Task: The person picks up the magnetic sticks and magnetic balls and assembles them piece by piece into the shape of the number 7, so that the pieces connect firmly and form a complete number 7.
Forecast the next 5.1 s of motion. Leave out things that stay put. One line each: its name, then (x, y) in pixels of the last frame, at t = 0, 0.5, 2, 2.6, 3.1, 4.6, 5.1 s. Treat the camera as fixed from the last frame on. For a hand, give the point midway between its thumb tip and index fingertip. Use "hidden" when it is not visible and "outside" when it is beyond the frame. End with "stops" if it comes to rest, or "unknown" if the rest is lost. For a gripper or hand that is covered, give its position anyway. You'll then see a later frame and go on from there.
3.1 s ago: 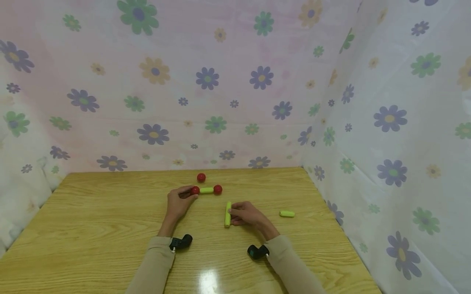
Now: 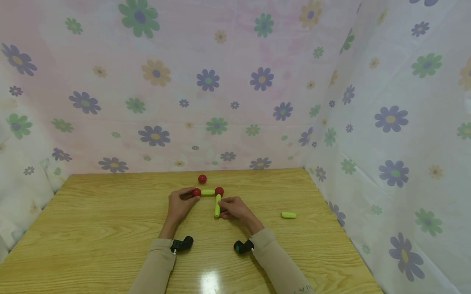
short yellow-green magnetic stick: (288, 215) (288, 215) (288, 215) (288, 215) (288, 215) (279, 211) (269, 214)
right hand: (222, 203) (225, 205) (251, 212) (279, 200) (286, 214) (283, 213) (273, 213)

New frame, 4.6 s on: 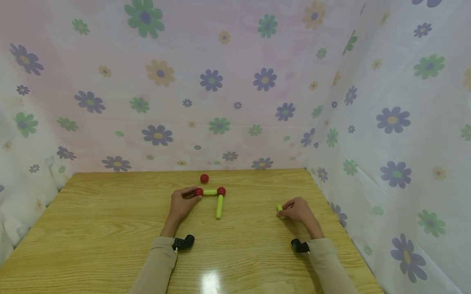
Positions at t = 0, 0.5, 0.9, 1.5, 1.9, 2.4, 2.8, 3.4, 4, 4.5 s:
short yellow-green magnetic stick: (281, 211) (270, 214) (266, 215) (260, 218) (255, 221) (245, 225) (237, 227) (227, 231) (220, 227) (220, 225)
right hand: (285, 213) (275, 213) (272, 214) (266, 217) (260, 220) (250, 223) (241, 226) (231, 229) (224, 228) (224, 225)

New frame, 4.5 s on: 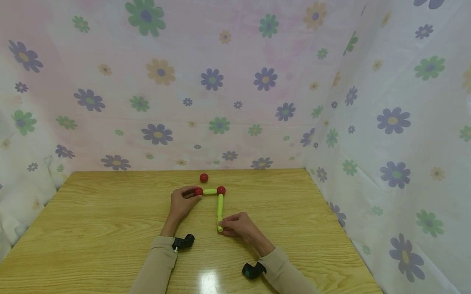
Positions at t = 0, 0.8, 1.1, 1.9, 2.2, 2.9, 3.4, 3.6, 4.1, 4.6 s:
left hand: (203, 192) (204, 192) (204, 192) (204, 192) (202, 189) (197, 180) (204, 174) (207, 174) (209, 177) (203, 179)

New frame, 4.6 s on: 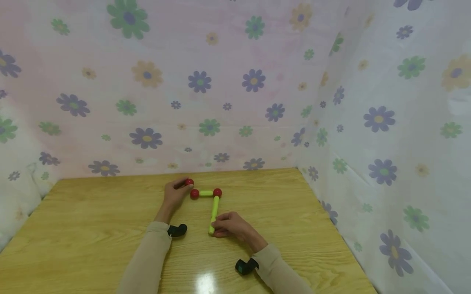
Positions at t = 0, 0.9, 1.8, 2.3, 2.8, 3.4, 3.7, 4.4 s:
long yellow-green magnetic stick: (216, 207) (215, 206) (214, 203) (213, 202) (211, 199) stops
short yellow-green magnetic stick: (213, 226) (212, 225) (211, 222) (211, 220) (210, 217) (208, 213) stops
red magnetic ball: (189, 183) (184, 189) (183, 192) (187, 195) (193, 205) (199, 215) (202, 222) (207, 223)
yellow-green magnetic stick with two red balls: (206, 194) (205, 193) (204, 190) (204, 189) (202, 187) stops
left hand: (194, 181) (189, 188) (188, 191) (192, 196) (199, 205) (205, 215) (208, 222) (212, 224)
right hand: (216, 225) (216, 224) (215, 220) (215, 219) (214, 215) stops

